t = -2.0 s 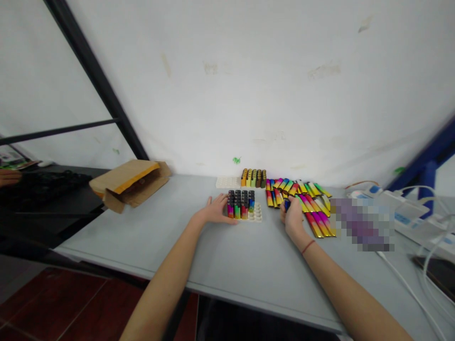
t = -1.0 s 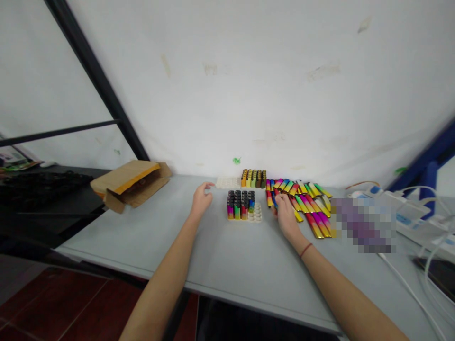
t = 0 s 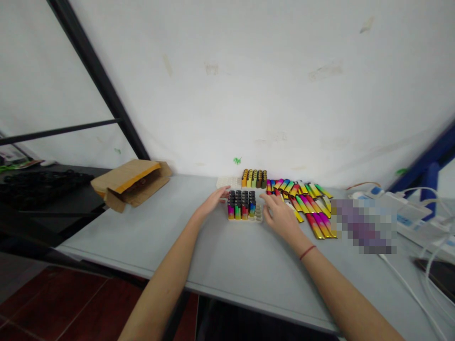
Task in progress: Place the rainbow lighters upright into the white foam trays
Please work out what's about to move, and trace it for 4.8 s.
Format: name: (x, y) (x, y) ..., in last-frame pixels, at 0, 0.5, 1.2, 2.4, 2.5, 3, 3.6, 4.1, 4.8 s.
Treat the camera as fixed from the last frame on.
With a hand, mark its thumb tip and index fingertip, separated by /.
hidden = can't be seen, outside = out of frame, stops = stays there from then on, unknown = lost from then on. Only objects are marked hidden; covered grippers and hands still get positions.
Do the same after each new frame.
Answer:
silver and gold lighter: (298, 216) (289, 207) (279, 200) (285, 203) (284, 203) (282, 203) (256, 212) (252, 212) (252, 214)
red and gold lighter: (315, 226) (315, 226) (315, 226) (315, 226) (315, 226) (315, 226) (315, 226) (315, 226) (301, 226)
left hand: (227, 190)/(232, 188) (236, 225)/(239, 196) stops
right hand: (266, 206)/(260, 197) (294, 212)/(292, 209) (278, 196)/(282, 215) (287, 196)/(285, 208) (288, 196)/(285, 209) (284, 197)/(281, 211) (256, 212)/(255, 209) (254, 212)/(252, 203) (298, 222)/(306, 221)

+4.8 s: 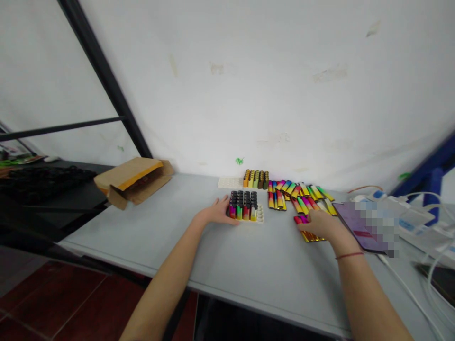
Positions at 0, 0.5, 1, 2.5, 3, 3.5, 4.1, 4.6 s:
red and gold lighter: (302, 227) (289, 215) (289, 201) (287, 208) (285, 209) (277, 209) (263, 201) (260, 200)
right hand: (299, 223)/(307, 223) (288, 215)/(291, 211) (285, 196)/(283, 195) (287, 199)/(285, 212) (286, 199)/(284, 212) (277, 197)/(275, 207) (266, 202)/(264, 197) (268, 203)/(260, 188)

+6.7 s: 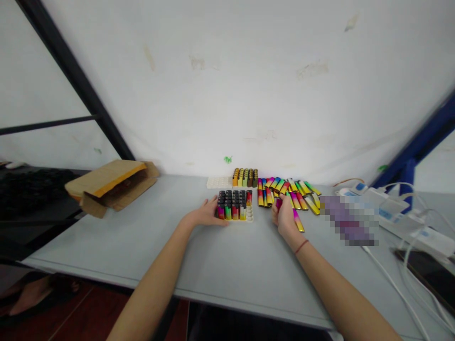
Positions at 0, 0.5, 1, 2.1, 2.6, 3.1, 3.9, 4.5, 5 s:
magenta and gold lighter: (279, 204) (278, 204) (269, 200) (249, 202) stops
magenta and gold lighter: (299, 222) (299, 222) (299, 222) (299, 222) (291, 218) (281, 197) (284, 200) stops
right hand: (280, 195)/(278, 208) (280, 194)/(278, 208) (268, 196)/(264, 197) (261, 201)/(256, 188) (288, 216)/(293, 215) (275, 194)/(275, 189) (290, 186)/(282, 204) (289, 190)/(284, 205) (289, 190)/(284, 206)

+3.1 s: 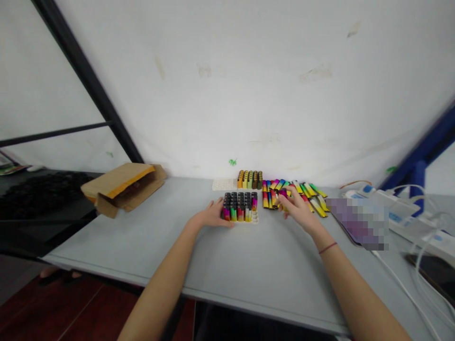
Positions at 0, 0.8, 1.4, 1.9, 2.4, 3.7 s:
magenta and gold lighter: (286, 199) (289, 202) (288, 205) (289, 205) (277, 202) (255, 208)
right hand: (280, 196)/(279, 191) (295, 188)/(287, 206) (294, 192)/(289, 207) (294, 193)/(289, 208) (279, 196)/(274, 204) (259, 207)/(256, 199)

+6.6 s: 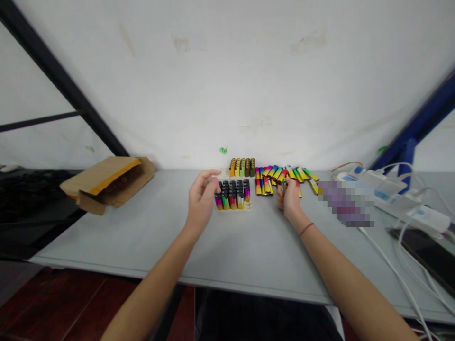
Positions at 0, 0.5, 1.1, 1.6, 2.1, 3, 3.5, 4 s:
silver and gold lighter: (284, 189) (277, 190) (268, 191) (251, 197) stops
silver and gold lighter: (314, 187) (314, 187) (314, 187) (314, 187) (314, 187) (302, 187) (301, 180) (273, 186)
left hand: (218, 179)/(220, 175) (208, 189)/(220, 182) (226, 215)/(223, 188) stops

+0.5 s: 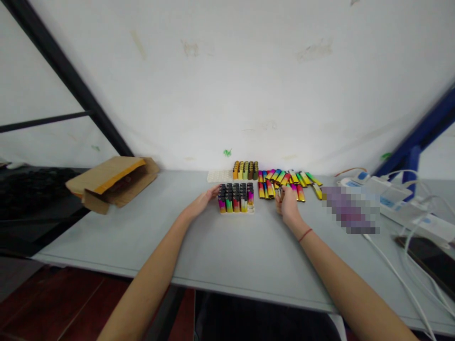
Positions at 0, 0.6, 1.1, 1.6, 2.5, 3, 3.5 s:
silver and gold lighter: (280, 193) (271, 195) (254, 200) (251, 201) stops
silver and gold lighter: (318, 191) (318, 191) (318, 191) (318, 191) (306, 191) (305, 185) (277, 189)
left hand: (212, 190)/(223, 184) (228, 217)/(226, 190) stops

